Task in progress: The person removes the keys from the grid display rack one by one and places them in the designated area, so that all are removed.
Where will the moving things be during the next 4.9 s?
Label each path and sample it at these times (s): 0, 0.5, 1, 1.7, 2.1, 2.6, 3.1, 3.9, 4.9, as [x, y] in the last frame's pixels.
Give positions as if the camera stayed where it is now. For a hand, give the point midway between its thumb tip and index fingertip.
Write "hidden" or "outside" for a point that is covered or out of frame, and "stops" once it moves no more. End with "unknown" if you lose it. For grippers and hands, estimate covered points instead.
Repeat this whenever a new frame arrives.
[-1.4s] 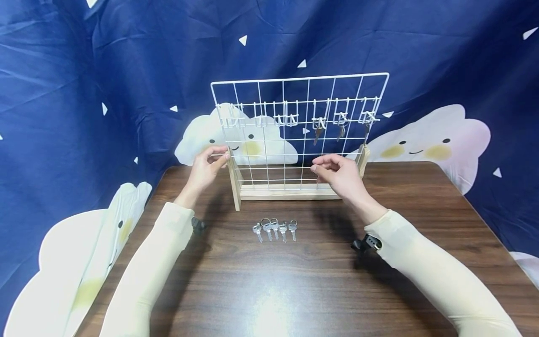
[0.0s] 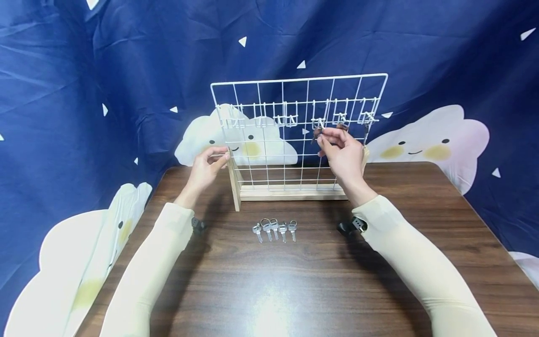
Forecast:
silver key on ring: [318, 133] [317, 133] [316, 135] [314, 136] [317, 138] [319, 139] [317, 153] [312, 181] [304, 207]
right hand: [327, 135] [326, 132] [323, 132] [321, 136] [324, 138] [327, 140] [325, 150] [320, 179] [311, 207]

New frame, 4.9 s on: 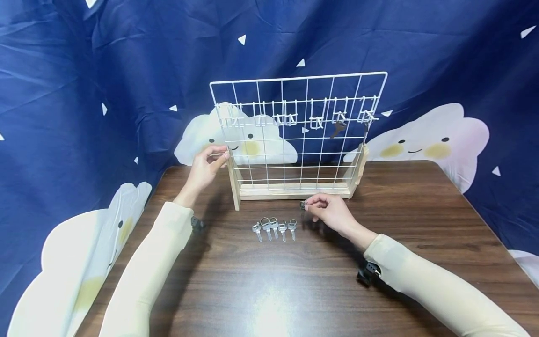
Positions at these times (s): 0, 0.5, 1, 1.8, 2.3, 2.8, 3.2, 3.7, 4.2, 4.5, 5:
silver key on ring: [304, 206] [303, 218] [303, 223] stops
right hand: [311, 206] [311, 217] [311, 223] [311, 225] [313, 225] [316, 216] [319, 203] [329, 182] [338, 160] [344, 152] [348, 139]

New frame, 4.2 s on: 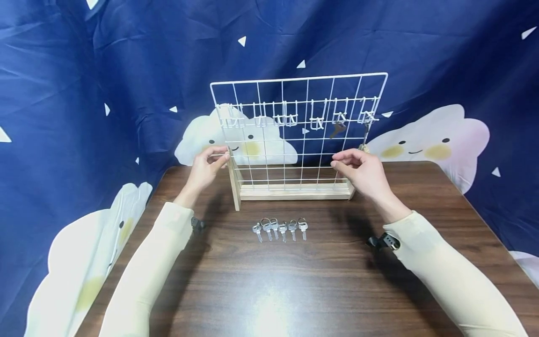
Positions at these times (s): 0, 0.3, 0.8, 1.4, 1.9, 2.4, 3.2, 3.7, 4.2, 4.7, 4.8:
silver key on ring: [339, 129] [339, 129] [339, 129] [340, 129] [338, 128] [338, 129] [345, 134] [348, 136] [340, 153] [331, 170] [330, 174]
right hand: [339, 161] [345, 153] [348, 140] [350, 132] [345, 129] [348, 129] [356, 133] [358, 134] [352, 149] [342, 166] [340, 170]

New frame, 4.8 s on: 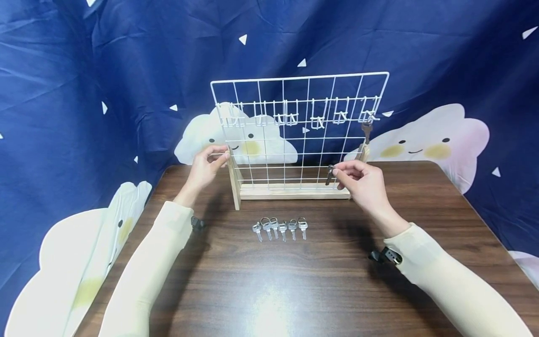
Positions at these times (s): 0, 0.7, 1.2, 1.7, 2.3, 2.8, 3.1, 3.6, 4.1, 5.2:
silver key on ring: [330, 173] [319, 195] [316, 207] [314, 218] [314, 222] stops
right hand: [340, 170] [328, 192] [323, 205] [322, 215] [322, 221] [322, 222] [324, 221] [326, 219] [329, 210] [363, 162]

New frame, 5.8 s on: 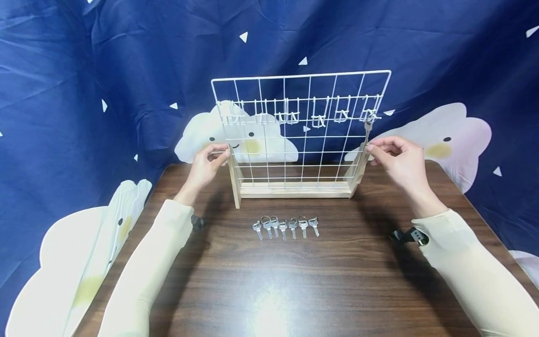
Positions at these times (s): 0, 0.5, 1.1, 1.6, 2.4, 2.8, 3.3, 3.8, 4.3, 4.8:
silver key on ring: [369, 128] [369, 128] [367, 127] [369, 129] [374, 128] [372, 136] [359, 152] [348, 173] [339, 182] [332, 194]
right hand: [375, 146] [376, 135] [372, 127] [376, 127] [384, 127] [380, 135] [368, 151] [356, 168] [346, 179] [339, 191]

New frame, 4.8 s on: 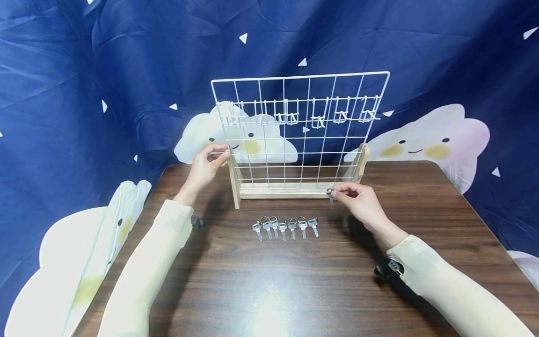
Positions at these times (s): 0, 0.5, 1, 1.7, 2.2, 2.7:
silver key on ring: [331, 195] [326, 207] [324, 216] [323, 222] stops
right hand: [338, 192] [334, 205] [333, 213] [332, 221] stops

